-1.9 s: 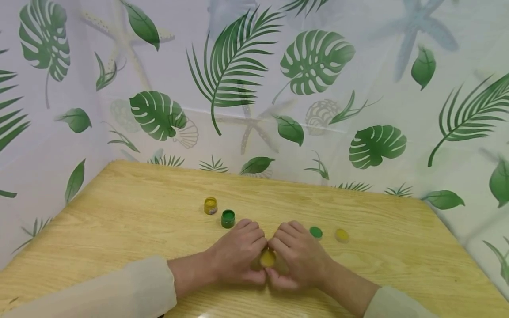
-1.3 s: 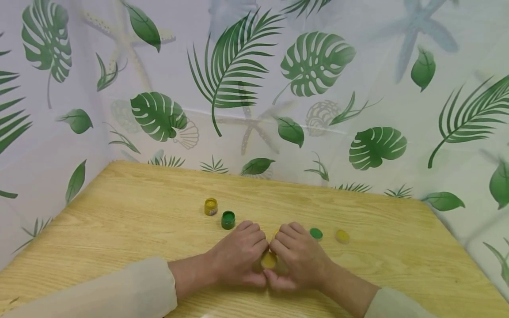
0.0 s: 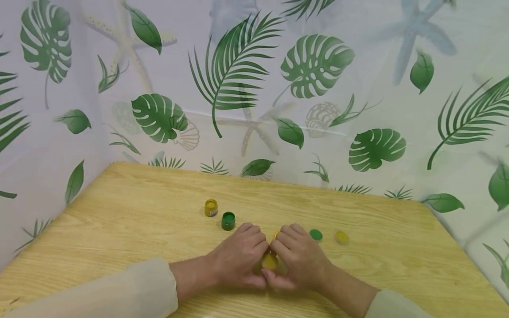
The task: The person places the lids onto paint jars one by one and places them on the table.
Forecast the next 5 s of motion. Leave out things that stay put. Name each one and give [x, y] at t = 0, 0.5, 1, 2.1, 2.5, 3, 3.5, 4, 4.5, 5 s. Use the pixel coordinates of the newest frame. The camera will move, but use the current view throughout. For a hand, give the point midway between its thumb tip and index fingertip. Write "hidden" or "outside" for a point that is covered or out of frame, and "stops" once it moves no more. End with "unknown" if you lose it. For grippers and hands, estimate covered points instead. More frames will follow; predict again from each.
ochre paint jar: [268, 264] [270, 265] [267, 258] [267, 259] [270, 253] [272, 234] [275, 231] stops
ochre jar lid: [270, 261] [271, 262] [268, 254] [268, 256] [271, 250] [273, 229] [276, 225] stops
paint jar with bright yellow lid: [278, 235] [278, 235] [278, 235] [278, 235] [278, 235] [283, 219] stops
left hand: [274, 257] [274, 260] [274, 252] [271, 255] [266, 249] [252, 243] [232, 224] [233, 225] [235, 223] [239, 223]
right hand: [276, 252] [277, 254] [276, 247] [276, 251] [281, 247] [281, 228] [289, 220] [311, 222] [323, 233] [316, 231]

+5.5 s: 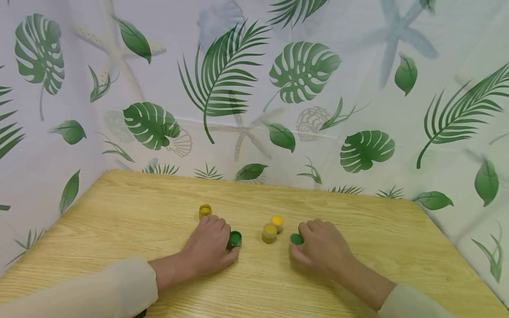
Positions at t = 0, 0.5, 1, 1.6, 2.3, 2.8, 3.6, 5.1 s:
green paint jar: [235, 240] [242, 255] [248, 267] [251, 262] [252, 264] stops
green jar lid: [297, 239] [284, 252] [263, 261] [257, 259] [254, 261] stops
left hand: [240, 237] [248, 250] [255, 263] [258, 254] [259, 256] [260, 260] [257, 256] [259, 260]
right hand: [303, 235] [291, 246] [272, 253] [266, 250] [264, 253] [265, 260] stops

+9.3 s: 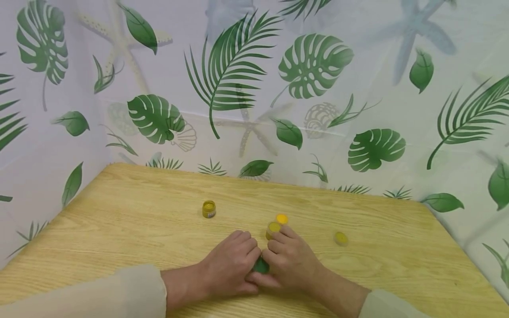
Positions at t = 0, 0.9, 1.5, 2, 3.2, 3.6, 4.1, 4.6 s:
right hand: [268, 260] [267, 255] [269, 260] [267, 251] stops

